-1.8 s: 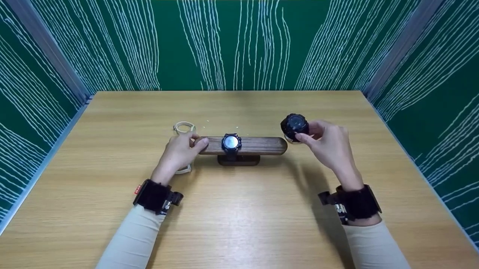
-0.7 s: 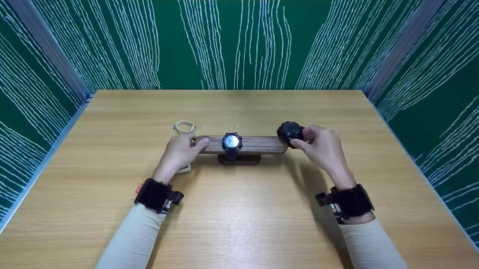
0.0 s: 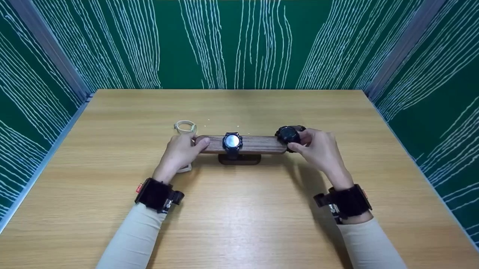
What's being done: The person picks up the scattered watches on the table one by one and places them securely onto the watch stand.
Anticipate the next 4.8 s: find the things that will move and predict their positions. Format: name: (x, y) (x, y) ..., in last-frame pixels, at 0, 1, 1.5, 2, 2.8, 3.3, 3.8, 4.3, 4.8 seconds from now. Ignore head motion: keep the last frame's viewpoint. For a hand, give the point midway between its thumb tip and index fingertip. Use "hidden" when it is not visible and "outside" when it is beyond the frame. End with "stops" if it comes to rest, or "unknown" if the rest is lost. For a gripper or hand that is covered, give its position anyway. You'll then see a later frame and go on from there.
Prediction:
chunky black sports watch: (288, 137) (287, 139) (285, 139) (280, 141) (272, 142) (265, 142) (261, 142) (257, 142) (254, 142)
right hand: (302, 142) (301, 149) (297, 149) (292, 153) (282, 155) (276, 155) (273, 156) (268, 155) (266, 155)

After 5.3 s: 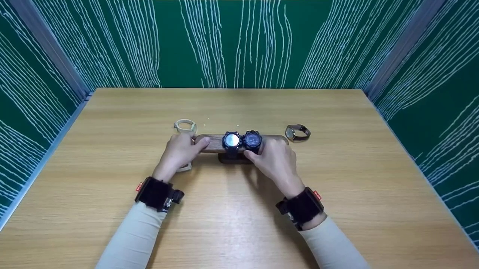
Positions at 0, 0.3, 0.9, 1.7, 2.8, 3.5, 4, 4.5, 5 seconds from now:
left hand: (212, 142) (212, 142) (212, 142) (212, 142) (209, 134) (194, 153) (190, 179) (190, 176) (194, 170)
right hand: (264, 154) (263, 154) (261, 154) (261, 157) (265, 152) (276, 143) (283, 145) (281, 148) (281, 150)

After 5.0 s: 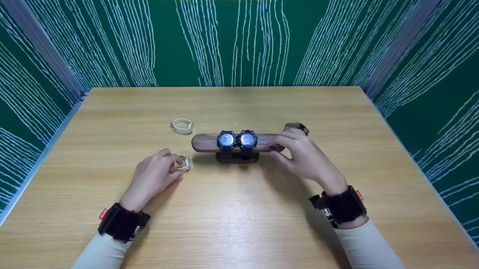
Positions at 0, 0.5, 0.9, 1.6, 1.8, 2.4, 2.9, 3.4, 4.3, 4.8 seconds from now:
small white wristwatch: (182, 163) (184, 166) (187, 167) (215, 169) (228, 164) (248, 158) (249, 155) (250, 153) (249, 160) (249, 164)
left hand: (191, 170) (192, 174) (195, 171) (224, 168) (236, 162) (253, 155) (251, 152) (252, 151) (251, 159) (251, 163)
right hand: (279, 149) (279, 149) (279, 149) (269, 156) (264, 158) (260, 160) (264, 158) (266, 156) (264, 162) (264, 167)

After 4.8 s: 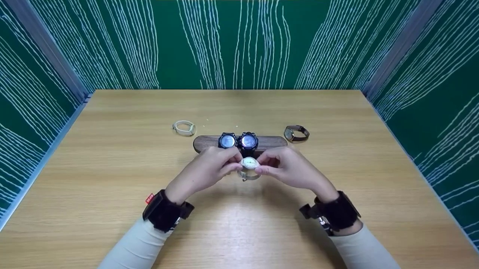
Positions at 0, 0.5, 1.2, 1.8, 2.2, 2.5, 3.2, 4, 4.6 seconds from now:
small white wristwatch: (249, 165) (249, 167) (254, 160) (266, 139) (275, 130) (279, 127) (298, 123) (288, 135) (282, 138)
left hand: (251, 165) (252, 167) (233, 141) (206, 132) (212, 139) stops
right hand: (264, 169) (264, 171) (269, 162) (281, 140) (291, 132) (294, 129) (312, 124) (300, 136) (294, 140)

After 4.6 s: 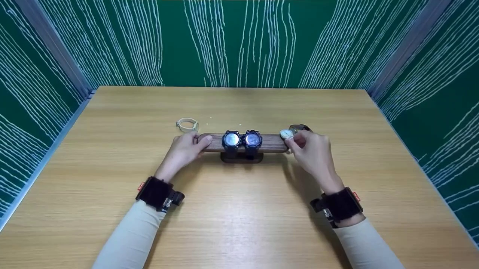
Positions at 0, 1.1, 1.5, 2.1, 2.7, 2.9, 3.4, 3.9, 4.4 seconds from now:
small white wristwatch: (287, 137) (285, 139) (283, 139) (278, 140) (273, 140) (271, 140) stops
right hand: (299, 139) (297, 145) (295, 147) (289, 147) (283, 148) (283, 148) (280, 149) stops

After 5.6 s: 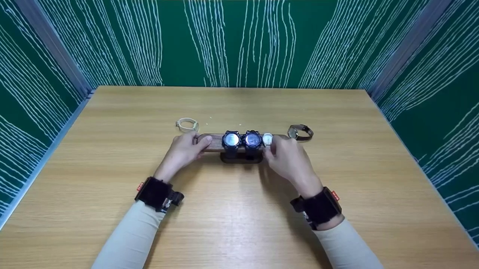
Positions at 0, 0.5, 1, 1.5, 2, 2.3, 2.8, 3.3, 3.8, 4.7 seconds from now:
small white wristwatch: (187, 125) (187, 125) (187, 125) (187, 125) (187, 125) (189, 126) (190, 128) (192, 133) (195, 116) (256, 142)
left hand: (216, 141) (216, 140) (215, 138) (198, 127) (201, 127) (201, 133) (198, 137) (199, 132) (202, 119) (258, 144)
right hand: (278, 151) (283, 148) (291, 142) (294, 132) (288, 129) (286, 129) (285, 130) (285, 131) (284, 131) (265, 142)

